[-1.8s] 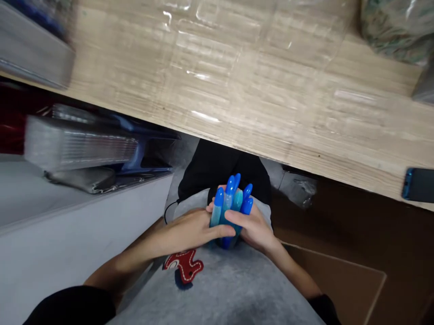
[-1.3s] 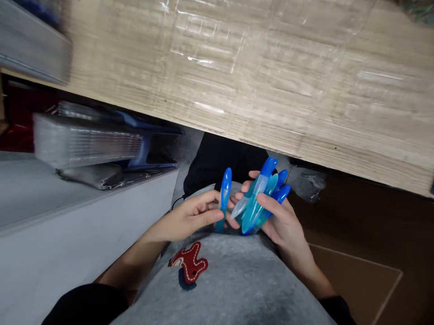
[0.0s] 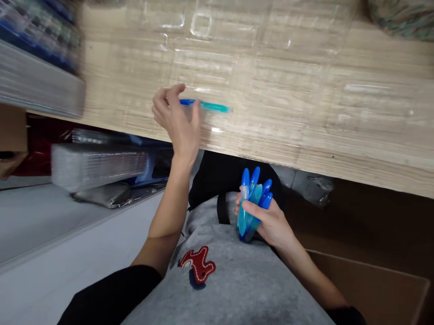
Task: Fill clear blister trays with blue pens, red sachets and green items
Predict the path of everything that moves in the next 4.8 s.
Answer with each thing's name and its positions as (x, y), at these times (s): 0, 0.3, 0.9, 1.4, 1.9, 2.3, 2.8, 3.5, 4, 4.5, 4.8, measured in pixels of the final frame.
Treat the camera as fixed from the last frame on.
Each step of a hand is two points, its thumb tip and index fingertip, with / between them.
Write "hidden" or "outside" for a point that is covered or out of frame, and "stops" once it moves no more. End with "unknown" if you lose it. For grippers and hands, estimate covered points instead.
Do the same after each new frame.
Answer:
bunch of blue and teal pens: (253, 203) (254, 204) (285, 216) (287, 210) (288, 207) (291, 219) (277, 207) (282, 200) (276, 189) (283, 206) (278, 200)
blue and teal pen: hidden hidden (260, 170) (274, 115) (281, 117) stops
blue and teal pen with clear end: hidden hidden hidden hidden hidden (278, 180) (288, 53) (295, 55) stops
blue and teal pen: hidden hidden hidden hidden hidden hidden hidden hidden hidden (264, 189) (257, 180)
left hand: (202, 102)/(185, 91) (248, 193)/(249, 173) (249, 159)/(237, 139) (267, 110)/(261, 108) (281, 134)/(283, 132) (275, 165)/(272, 143) (275, 55)/(284, 47) (290, 77)/(293, 76) (263, 220)/(274, 171) (223, 181)/(236, 181) (230, 185)/(242, 173)
right hand: (242, 202)/(239, 197) (236, 207)/(242, 197) (276, 203)/(272, 200) (280, 195)/(274, 189) (278, 207)/(273, 186) (287, 201)/(272, 193) (268, 188)/(258, 185) (280, 189)/(267, 167) (280, 171)/(268, 172) (282, 193)/(277, 181) (271, 181)/(269, 174)

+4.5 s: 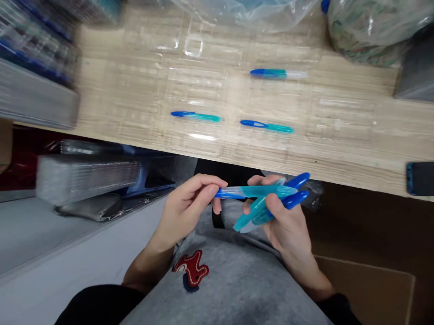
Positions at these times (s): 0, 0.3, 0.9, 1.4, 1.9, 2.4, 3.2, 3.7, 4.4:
bunch of blue and teal pens: (270, 206) (266, 201) (246, 200) (248, 195) (243, 211) (255, 216) (286, 193) (300, 177) (291, 176)
blue and teal pen: (252, 191) (247, 184) (203, 70) stops
blue and teal pen: hidden hidden hidden hidden hidden (232, 175) (295, 21) (289, 28) (289, 28)
left hand: (216, 186)/(228, 185) (222, 189)/(233, 178) (187, 67)/(192, 58) (218, 156)/(232, 156) (248, 188)/(258, 183) (221, 167)/(224, 155) (285, 20)/(294, 18) (288, 29)/(297, 28) (287, 192)/(286, 183)
right hand: (267, 193)/(265, 184) (258, 184)/(258, 178) (240, 187)/(236, 174) (240, 185)/(239, 164) (228, 204)/(221, 196) (243, 199)/(234, 195) (281, 176)/(269, 167) (297, 163)/(289, 147) (348, 168)/(286, 151)

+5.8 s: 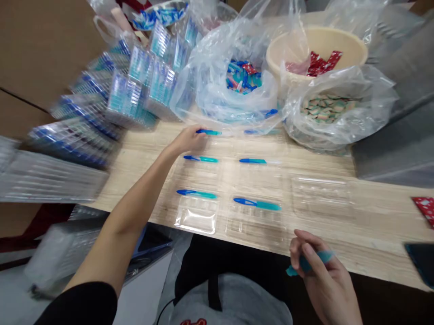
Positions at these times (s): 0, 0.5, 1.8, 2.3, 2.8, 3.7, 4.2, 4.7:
bunch of blue and teal pens: (309, 263) (290, 225) (207, 26) hidden hidden hidden hidden hidden
blue and teal pen: hidden hidden hidden hidden hidden (268, 115) (256, 214) (179, 215)
blue and teal pen: hidden hidden hidden hidden hidden (283, 151) (288, 244) (244, 230)
blue and teal pen: hidden hidden hidden hidden hidden (293, 138) (304, 220) (262, 220)
left hand: (204, 134)/(207, 132) (209, 130)/(212, 129) (204, 45)/(201, 35) unknown
right hand: (303, 243)/(297, 233) (285, 212)/(280, 206) (305, 173)/(307, 157) (298, 173)/(298, 157) (294, 176)/(296, 156) (317, 163)/(283, 159) (260, 242)/(255, 238) (238, 234)/(236, 222)

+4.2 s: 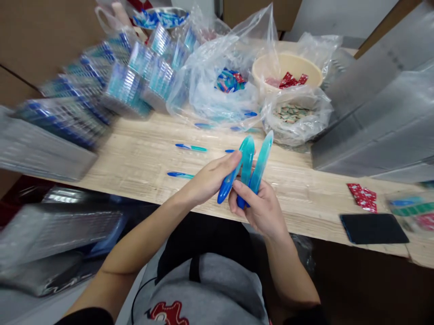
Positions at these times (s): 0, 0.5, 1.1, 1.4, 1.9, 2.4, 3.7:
blue and teal pen: (191, 147) (191, 147) (191, 147) (191, 147) (191, 147) (191, 147) (202, 148)
blue and teal pen: (233, 173) (172, 184) (141, 163) (138, 161) stops
blue and teal pen: (246, 170) (227, 190) (217, 189) (188, 179) (172, 174) (156, 135) (151, 135)
blue and teal pen: (260, 166) (257, 185) (253, 190) (235, 188) (217, 190) (226, 193) hidden
left hand: (243, 146)/(255, 167) (168, 183)/(177, 185) (130, 164)/(139, 158) (128, 161)/(137, 156) (175, 179)/(180, 178) (150, 135)/(155, 131) (193, 148)/(198, 145)
right hand: (232, 179)/(230, 184) (219, 196)/(219, 191) (209, 195)/(211, 189) (186, 189)/(187, 184) (172, 184)/(173, 185) (190, 182)/(189, 183) (201, 186)/(198, 188)

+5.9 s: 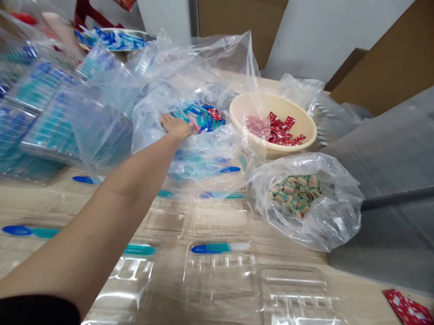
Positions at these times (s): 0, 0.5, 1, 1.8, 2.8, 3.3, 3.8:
small bunch of blue and teal pens: hidden (195, 123) (175, 175) hidden hidden (172, 242) hidden

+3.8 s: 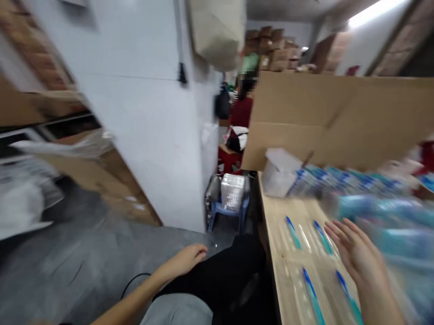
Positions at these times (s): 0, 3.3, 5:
left hand: (205, 256)/(209, 257) (267, 205)/(258, 206) outside
right hand: (338, 224)/(344, 221) (332, 239)/(327, 233) outside

